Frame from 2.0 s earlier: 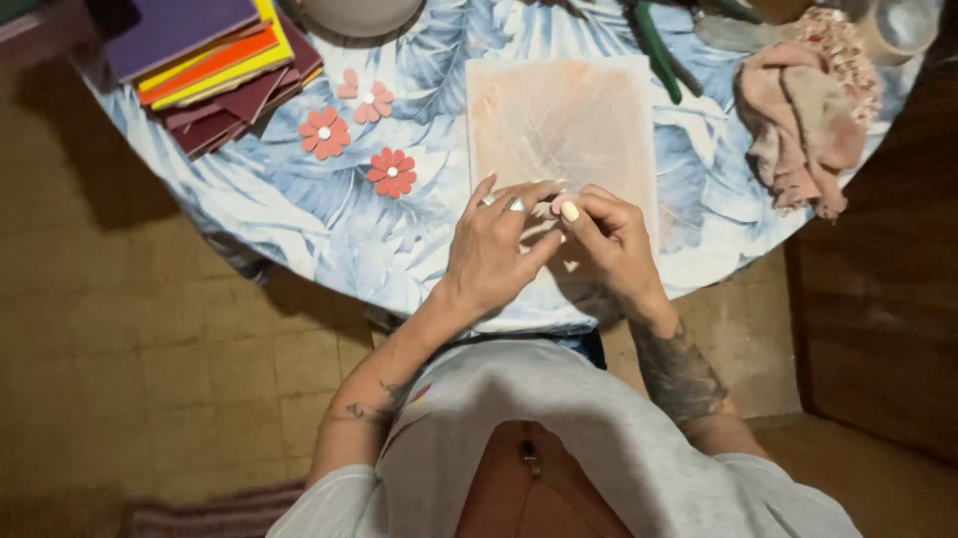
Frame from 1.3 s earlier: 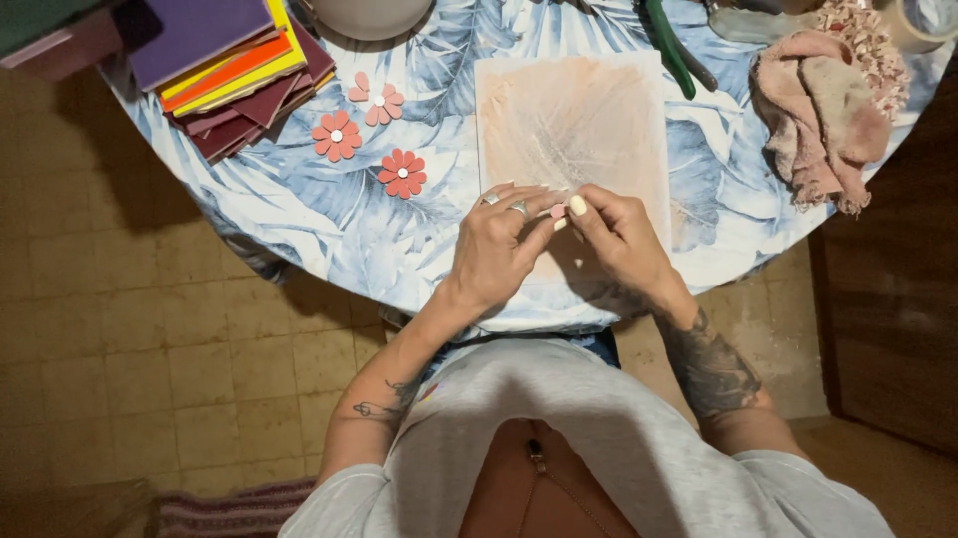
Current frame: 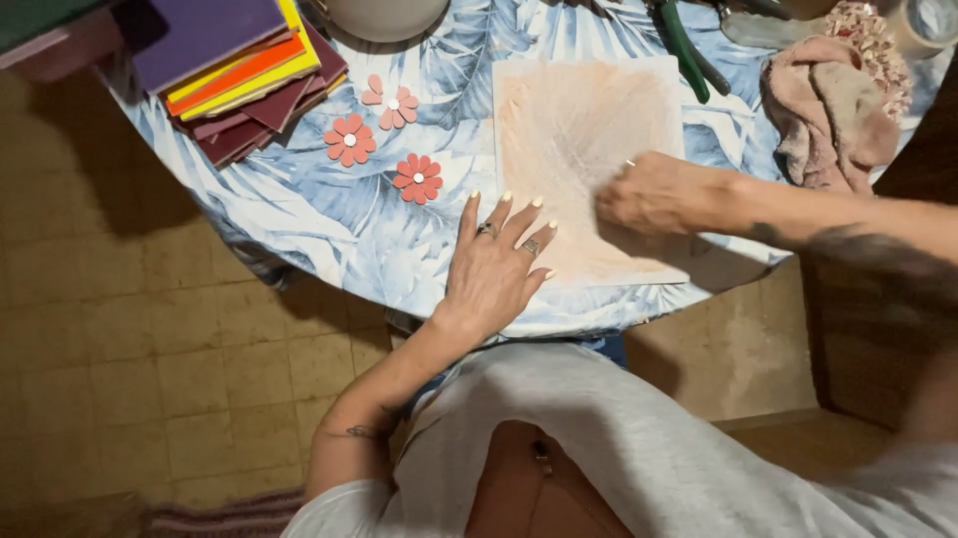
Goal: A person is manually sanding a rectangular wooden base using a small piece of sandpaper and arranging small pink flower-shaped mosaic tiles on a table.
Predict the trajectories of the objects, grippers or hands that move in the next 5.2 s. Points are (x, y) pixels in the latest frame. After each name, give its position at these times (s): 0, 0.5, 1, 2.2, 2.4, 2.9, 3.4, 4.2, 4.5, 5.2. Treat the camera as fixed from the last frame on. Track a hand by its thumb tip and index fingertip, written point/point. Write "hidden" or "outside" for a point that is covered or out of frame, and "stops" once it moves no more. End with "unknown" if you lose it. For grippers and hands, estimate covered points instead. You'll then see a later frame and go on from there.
small pink petal tile: hidden (582, 194) (569, 217) hidden hidden hidden (584, 207) (589, 214) (575, 221) hidden
left hand: (551, 270)/(551, 229) (569, 235)/(557, 188) (568, 231)/(566, 209) (542, 278)/(544, 231) (544, 278)/(544, 235) (548, 249)/(551, 199) (579, 188)/(577, 211) (557, 193)/(589, 205) (559, 207)/(584, 228) (522, 271)/(526, 240)
right hand: (622, 223)/(626, 218) (585, 197)/(587, 230) (580, 216)/(563, 236) (522, 77)/(530, 83) (537, 180)/(549, 178) (617, 189)/(614, 185) (583, 215)/(571, 237) (590, 231)/(570, 232) (578, 219)/(569, 252) (521, 174)/(530, 175)

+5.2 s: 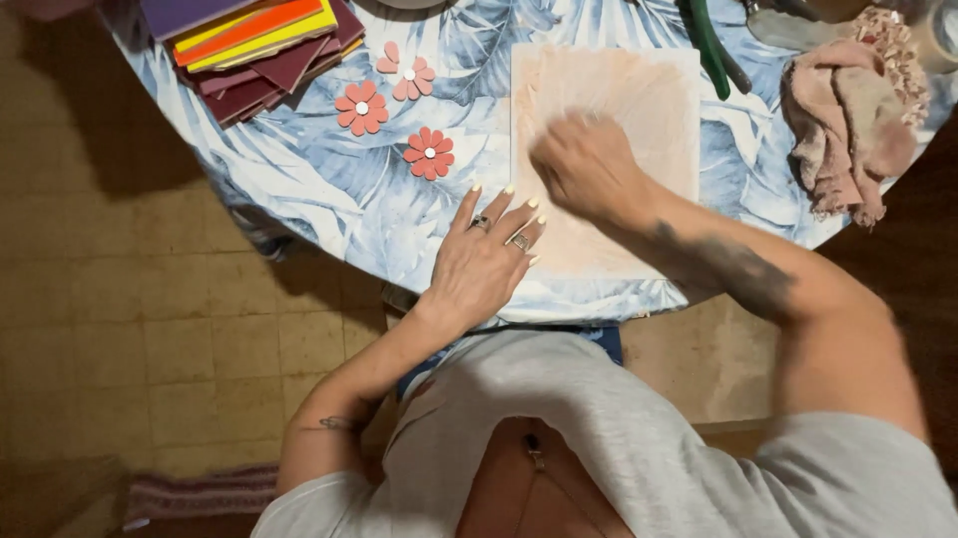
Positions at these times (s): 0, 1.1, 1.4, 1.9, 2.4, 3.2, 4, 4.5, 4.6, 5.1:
left hand: (534, 257)/(541, 225) (566, 199)/(586, 170) (578, 194)/(596, 177) (595, 225)/(601, 195) (569, 258)/(573, 216) (558, 266)/(565, 224) (584, 208)/(594, 180) (587, 214)/(596, 192) (587, 218)/(596, 193) (588, 228)/(590, 200)
right hand: (540, 158)/(548, 159) (594, 198)/(582, 220) (601, 198)/(583, 223) (600, 208)/(593, 240) (624, 237)/(640, 241) (681, 260)/(689, 253) (589, 190)/(603, 218) (597, 184)/(599, 232) (604, 183)/(600, 236) (630, 180)/(588, 227)

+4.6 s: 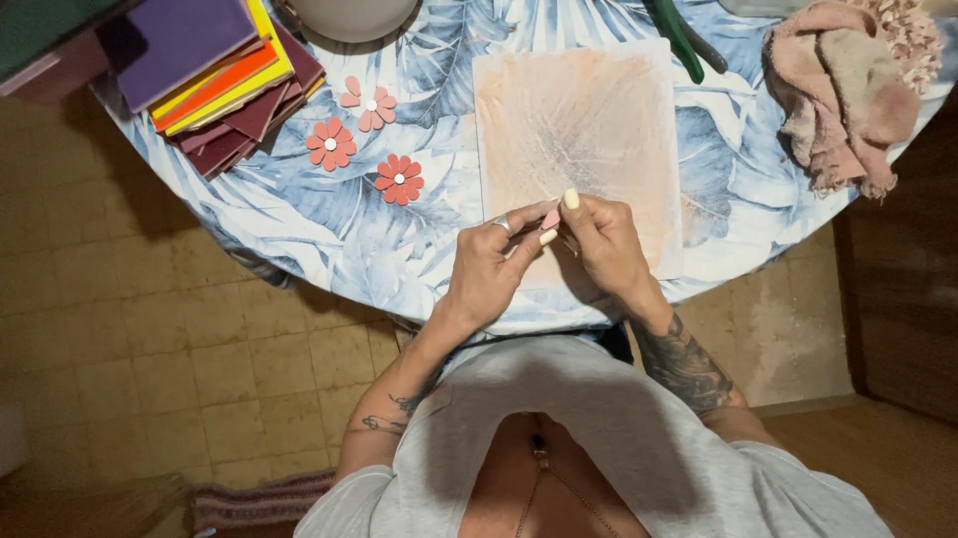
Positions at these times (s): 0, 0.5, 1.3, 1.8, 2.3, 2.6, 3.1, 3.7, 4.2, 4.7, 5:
small pink petal tile: (551, 218) (549, 225) hidden hidden hidden hidden hidden (493, 223) hidden hidden hidden
left hand: (546, 234)/(553, 208) (549, 244)/(547, 215) (531, 262)/(531, 242) (528, 293)/(526, 261) (526, 297)/(525, 262) (524, 295)/(524, 265) (534, 282)/(533, 251) (484, 238)/(483, 216) (409, 235)/(409, 212) (390, 224)/(392, 206) (385, 226)/(390, 211)
right hand: (561, 196)/(565, 249) (584, 192)/(552, 241) (553, 230)/(563, 234) (599, 227)/(615, 224) (584, 220)/(600, 217) (511, 221)/(524, 215) (609, 215)/(610, 228) (503, 216)/(510, 240) (391, 100)/(391, 95) (371, 64)/(362, 53) (379, 61)/(367, 53)

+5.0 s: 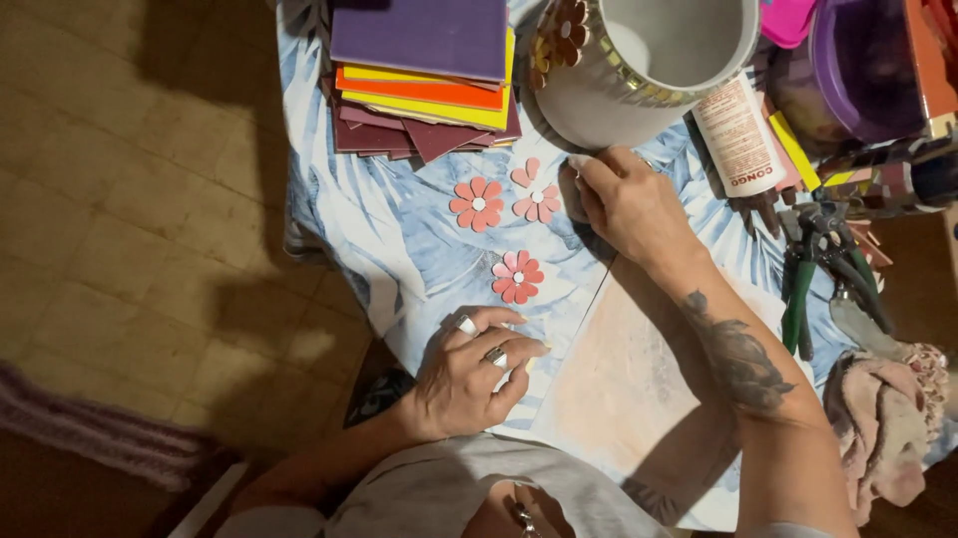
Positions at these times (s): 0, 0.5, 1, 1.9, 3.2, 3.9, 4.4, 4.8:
small pink petal tile: (519, 176) (519, 176) (519, 176) (519, 176) (519, 176) (584, 226) (642, 270) (629, 389)
left hand: (522, 358)/(541, 353) (521, 356)/(537, 351) (521, 354)/(536, 349) (520, 356)/(536, 350) (521, 356)/(537, 351) (519, 358)/(538, 354) (537, 380)/(556, 379) (638, 456)/(664, 435)
right hand: (583, 182)/(579, 168) (570, 178)/(554, 166) (572, 178)/(559, 168) (565, 175)/(554, 179) (569, 179)/(557, 180) (517, 182)/(521, 175) (642, 326)/(645, 315) (647, 412)/(661, 404)

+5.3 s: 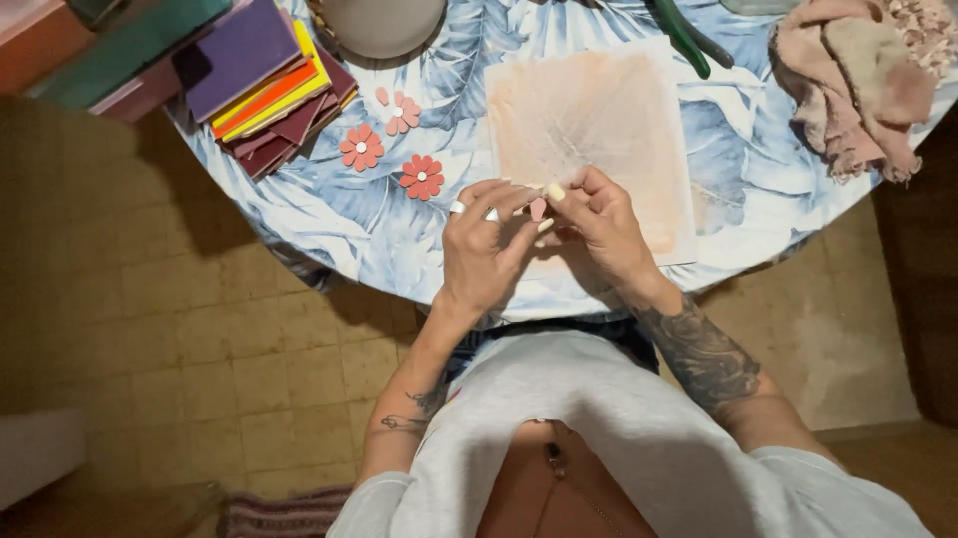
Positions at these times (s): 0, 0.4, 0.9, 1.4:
left hand: (539, 220)/(536, 193) (546, 229)/(545, 205) (575, 297)/(564, 236) (573, 303)/(560, 235)
right hand: (547, 193)/(555, 192) (540, 214)/(549, 236) (604, 231)/(614, 228) (626, 221)/(638, 221)

